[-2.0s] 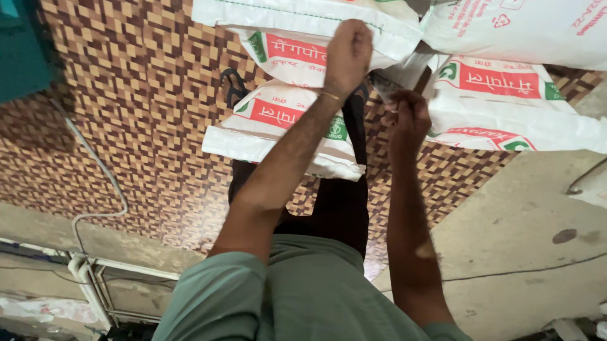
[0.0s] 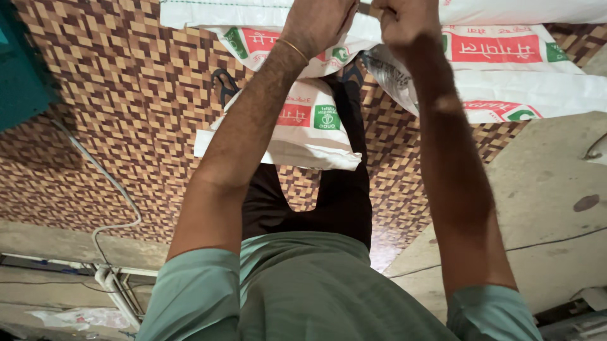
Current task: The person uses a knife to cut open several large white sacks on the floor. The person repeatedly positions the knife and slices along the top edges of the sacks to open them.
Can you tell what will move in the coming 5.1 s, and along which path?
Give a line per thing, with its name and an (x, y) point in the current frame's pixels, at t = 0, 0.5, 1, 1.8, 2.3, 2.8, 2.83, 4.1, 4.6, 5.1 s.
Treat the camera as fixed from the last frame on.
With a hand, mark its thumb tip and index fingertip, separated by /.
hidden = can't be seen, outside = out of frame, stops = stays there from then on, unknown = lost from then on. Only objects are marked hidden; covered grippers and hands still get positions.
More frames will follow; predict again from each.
small flat knife blade: (367, 9) (390, 44) (379, 60) (360, 9) (361, 97) (364, 93) (365, 93) (349, 7) (348, 7) (345, 101)
right hand: (386, 12)/(376, 14) (404, 58)/(402, 48) (389, 75)/(392, 68) (382, 9)/(376, 12) (374, 99)/(373, 93) (374, 101)/(376, 94) (374, 102)/(376, 96) (364, 12)/(358, 5) (361, 8)/(358, 6) (359, 99)/(353, 97)

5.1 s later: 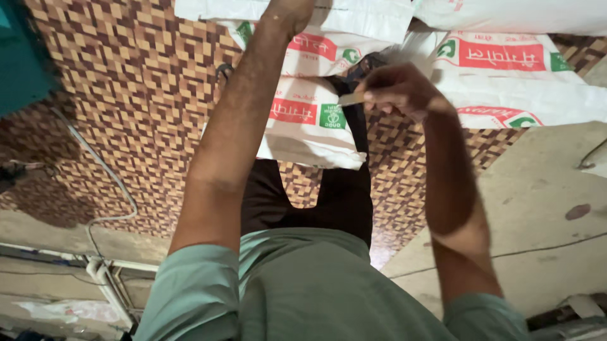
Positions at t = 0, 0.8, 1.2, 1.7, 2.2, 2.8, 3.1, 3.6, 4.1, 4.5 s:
small flat knife blade: (353, 99) (382, 61) (372, 31) (349, 13) (356, 72) (355, 16) (340, 8) (343, 8) (358, 53) (364, 64)
right hand: (367, 96)/(361, 94) (393, 71)/(395, 67) (383, 42)/(386, 35) (366, 16)/(359, 11) (366, 69)/(362, 70) (370, 26)/(369, 21) (353, 8)/(351, 5) (360, 8)/(353, 5) (369, 64)/(370, 59) (375, 73)/(378, 69)

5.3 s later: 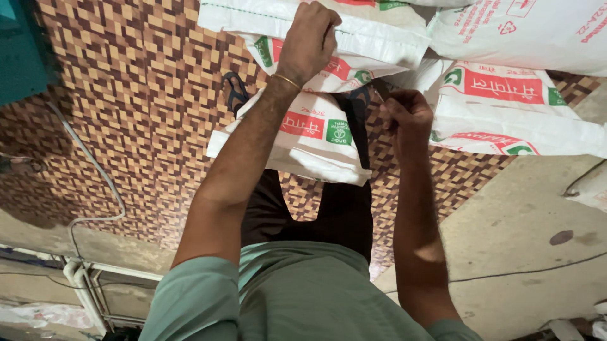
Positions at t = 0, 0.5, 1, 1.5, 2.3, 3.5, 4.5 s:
small flat knife blade: (381, 90) (379, 95) (378, 94) (380, 94) (380, 54) (349, 86) (373, 94)
left hand: (332, 28)/(334, 20) (340, 16)/(337, 18) (347, 30)/(345, 25) (329, 19)/(326, 19) (337, 28)/(333, 26) (340, 22)/(337, 17) (336, 47)/(334, 30)
right hand: (390, 99)/(393, 93) (388, 105)/(391, 101) (388, 106)/(392, 101) (388, 105)/(392, 101) (388, 63)/(393, 59) (367, 69)/(361, 65) (384, 104)/(383, 98)

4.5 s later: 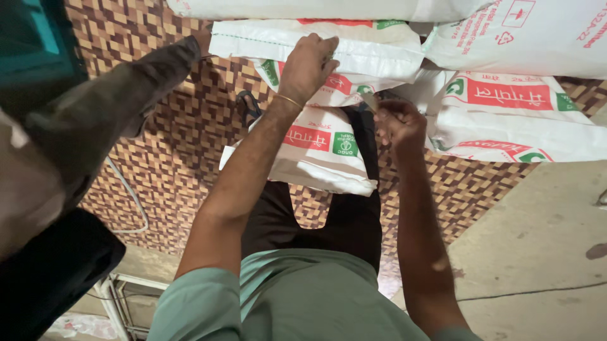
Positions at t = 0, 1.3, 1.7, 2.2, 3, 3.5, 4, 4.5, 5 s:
small flat knife blade: (371, 102) (351, 47) (346, 113) (367, 132) (353, 45) (343, 45) (325, 118) (351, 144) (354, 148)
left hand: (334, 61)/(332, 45) (337, 45)/(335, 41) (325, 40)/(325, 39) (320, 37)/(321, 40) (318, 51)/(322, 45) (326, 49)/(325, 42) unknown
right hand: (382, 111)/(381, 106) (369, 45)/(361, 42) (365, 103)/(356, 99) (381, 139)/(378, 131) (365, 56)/(364, 47) (355, 48)/(350, 38) (345, 111)/(334, 111) (360, 152)/(358, 145) (362, 155)/(360, 150)

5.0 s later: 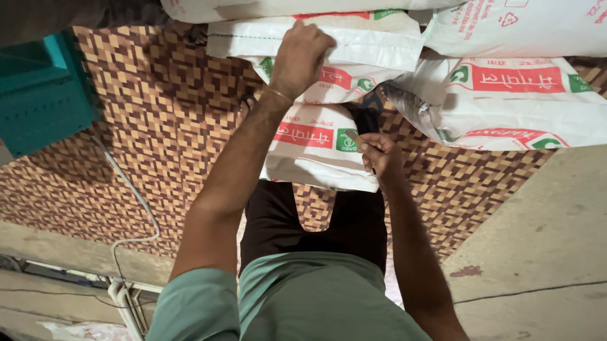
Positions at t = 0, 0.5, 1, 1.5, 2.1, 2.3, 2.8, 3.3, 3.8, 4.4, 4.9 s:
small flat knife blade: (354, 137) (358, 141) (360, 139) (361, 136) (368, 134) (398, 107) (436, 120) (421, 85) (406, 48) (423, 92) (358, 55)
white sack with green stitching: (316, 57) (317, 54) (315, 54) (316, 53) (316, 53) (316, 53) (335, 51) (325, 51) (321, 57) (313, 50) (316, 51)
left hand: (326, 46)/(327, 46) (338, 42)/(334, 39) (292, 34)/(292, 34) (241, 83)/(234, 67) (289, 26)/(274, 6) (260, 36)/(251, 26) (418, 47)/(417, 44) (236, 82)/(234, 88) (322, 72)/(319, 63) (343, 58)/(339, 55) (314, 57)/(306, 49)
right hand: (362, 144)/(360, 139) (367, 148)/(364, 143) (369, 148)/(366, 143) (369, 144)/(367, 138) (377, 143)/(376, 136) (396, 126)/(400, 117) (432, 134)/(435, 131) (409, 85)/(417, 77) (413, 50)/(414, 46) (411, 98)/(419, 93) (366, 65)/(367, 65)

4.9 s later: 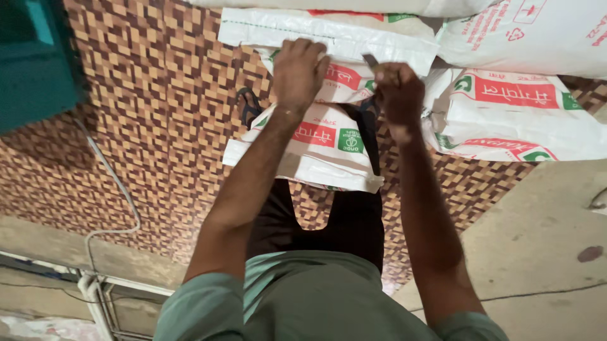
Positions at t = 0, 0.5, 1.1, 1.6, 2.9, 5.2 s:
small flat knife blade: (372, 63) (347, 33) (367, 32) (382, 90) (377, 61) (322, 128)
left hand: (326, 60)/(319, 50) (330, 38)/(327, 35) (321, 40)/(320, 39) (327, 40)/(327, 27) (326, 42)/(325, 39) unknown
right hand: (380, 74)/(380, 74) (359, 38)/(356, 32) (377, 44)/(375, 40) (388, 100)/(387, 96) (381, 83)/(389, 68) (336, 109)/(333, 107)

